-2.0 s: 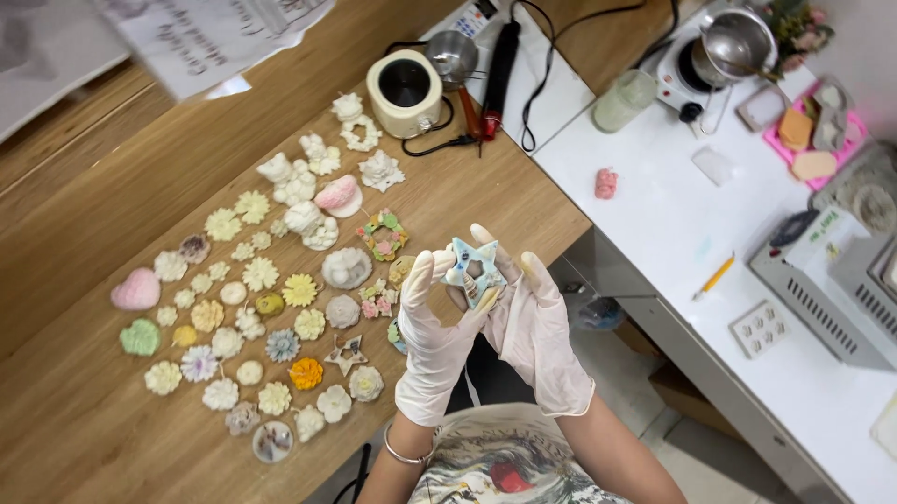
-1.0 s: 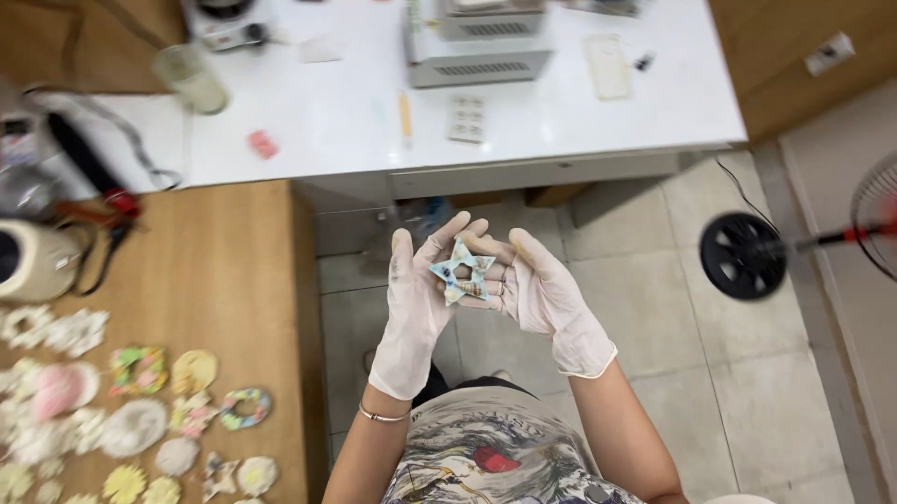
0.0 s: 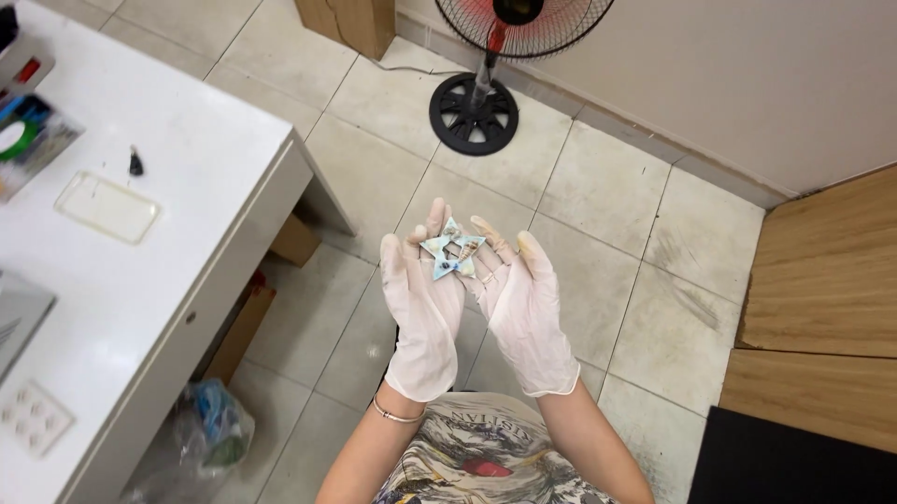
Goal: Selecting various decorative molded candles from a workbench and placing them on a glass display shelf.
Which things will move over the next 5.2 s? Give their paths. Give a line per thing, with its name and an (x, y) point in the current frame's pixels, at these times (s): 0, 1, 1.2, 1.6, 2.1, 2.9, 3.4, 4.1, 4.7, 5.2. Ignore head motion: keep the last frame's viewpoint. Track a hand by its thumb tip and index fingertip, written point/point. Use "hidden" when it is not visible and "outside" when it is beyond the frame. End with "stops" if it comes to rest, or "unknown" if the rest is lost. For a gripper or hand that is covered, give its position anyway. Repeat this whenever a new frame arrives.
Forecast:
light blue star candle with seashells: (453, 249) outside outside outside outside outside outside outside outside outside
left hand: (385, 241)/(421, 238) outside outside outside outside outside outside outside outside outside
right hand: (528, 234)/(475, 223) outside outside outside outside outside outside outside outside outside

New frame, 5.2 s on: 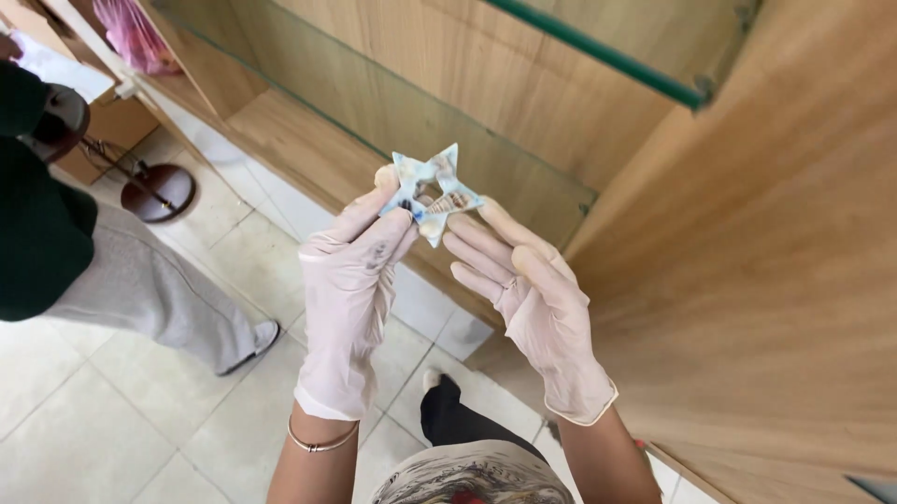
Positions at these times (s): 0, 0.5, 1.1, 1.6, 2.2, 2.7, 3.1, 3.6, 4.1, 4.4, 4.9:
light blue star candle with seashells: (430, 192) outside outside outside outside outside outside outside hidden hidden hidden
left hand: (398, 217)/(389, 178) outside outside outside outside (342, 154)/(359, 132) (385, 78)/outside outside (474, 335)/(511, 300) outside outside
right hand: (526, 245)/(485, 204) (429, 34)/outside (387, 1)/outside outside outside (421, 188)/(481, 173) (481, 317)/(487, 292) (362, 75)/(378, 37) (432, 361)/(516, 372) outside/(459, 500) outside

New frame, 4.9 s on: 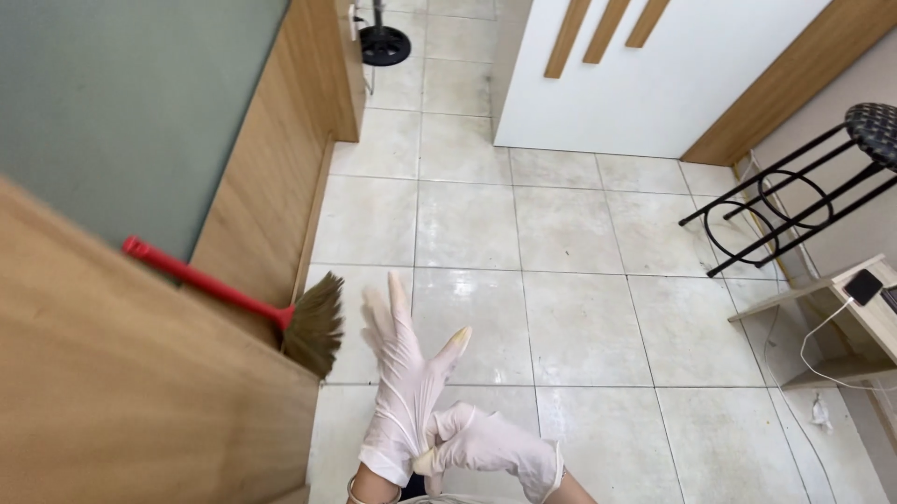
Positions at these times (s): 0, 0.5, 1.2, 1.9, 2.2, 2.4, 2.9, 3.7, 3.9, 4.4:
left hand: (469, 335)/(388, 272) (459, 164)/(448, 146) (506, 48)/(498, 52) outside outside outside outside outside outside outside
right hand: (418, 458)/(421, 460) (463, 122)/(464, 123) outside outside outside outside outside outside outside outside

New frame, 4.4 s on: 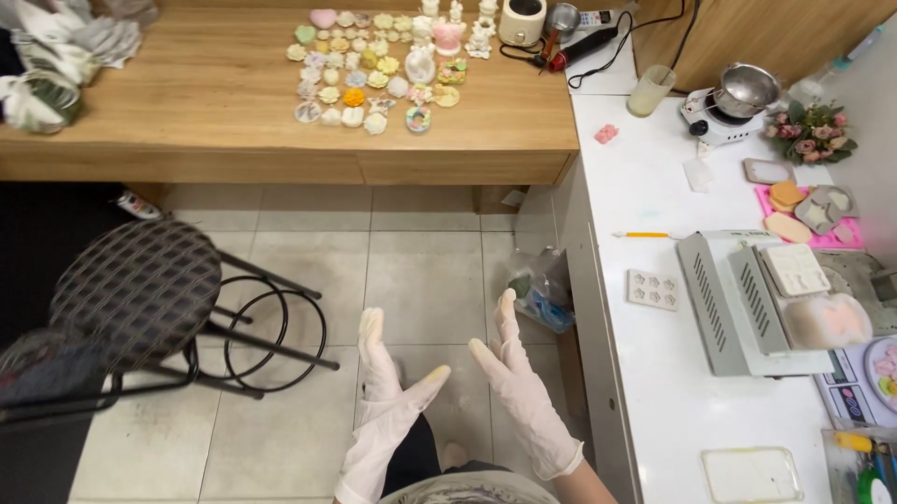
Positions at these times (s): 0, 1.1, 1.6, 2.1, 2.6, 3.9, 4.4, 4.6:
blue oval ring candle with flowers: (418, 119) (418, 119) (420, 117) (421, 58) (429, 19) (433, 11) stops
left hand: (446, 372)/(372, 312) (421, 124)/(407, 72) (422, 124)/(417, 82) (426, 64)/(406, 15) (432, 31)/outside (436, 17)/outside stops
right hand: (474, 347)/(511, 289) (460, 87)/(451, 111) (449, 87)/(443, 114) (449, 33)/(428, 54) outside outside outside outside

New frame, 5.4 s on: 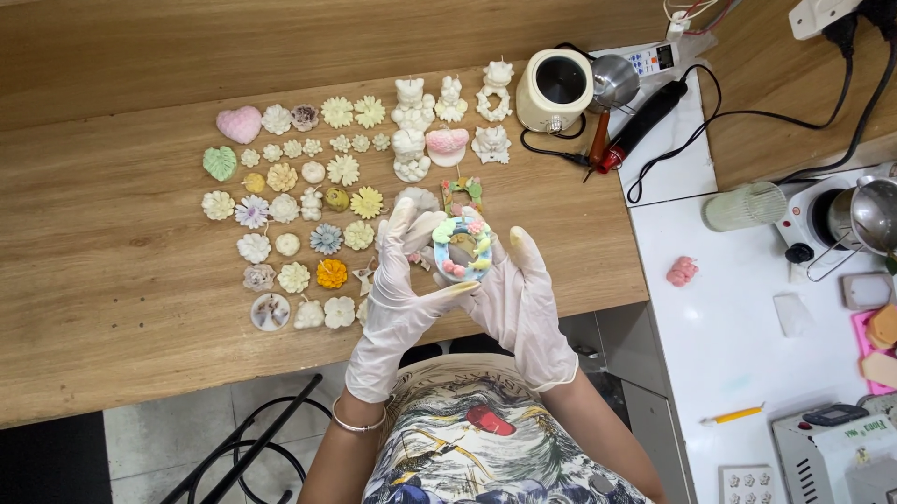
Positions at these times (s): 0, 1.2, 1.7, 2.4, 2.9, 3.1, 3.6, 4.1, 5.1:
blue oval ring candle with flowers: (462, 248) (465, 253) (460, 258) (466, 285) (519, 340) (562, 409) outside outside outside
left hand: (475, 289)/(405, 203) (475, 293)/(412, 214) (477, 298)/(416, 211) (468, 322)/(443, 225) (500, 380)/(525, 277) (537, 457)/(580, 341) outside outside outside
right hand: (522, 227)/(459, 211) (522, 229)/(459, 210) (517, 234)/(454, 213) (524, 281)/(481, 247) (575, 362)/(552, 319) (618, 437)/(600, 390) outside outside outside

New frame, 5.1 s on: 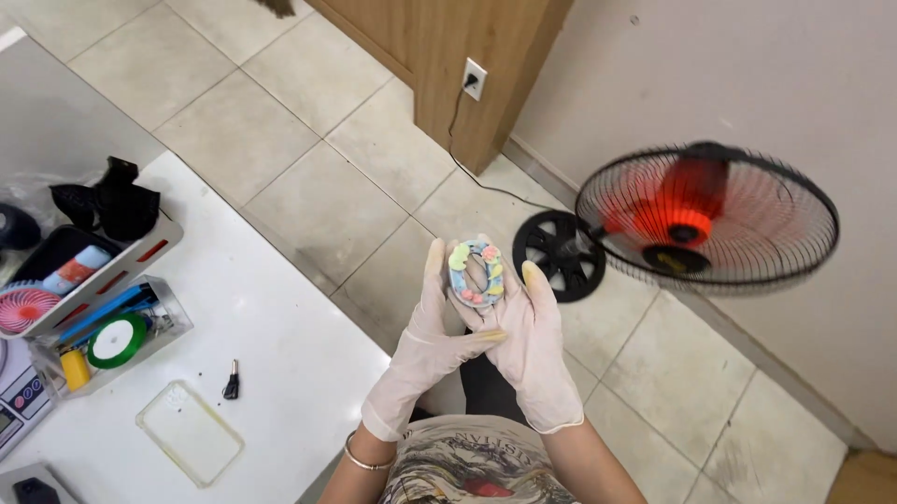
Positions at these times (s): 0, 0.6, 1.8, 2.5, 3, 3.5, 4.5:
blue oval ring candle with flowers: (476, 272) (374, 1) outside outside outside outside outside
left hand: (503, 339)/(434, 241) (413, 50)/(334, 26) outside outside outside outside outside
right hand: (534, 264)/(482, 244) outside outside outside outside outside outside

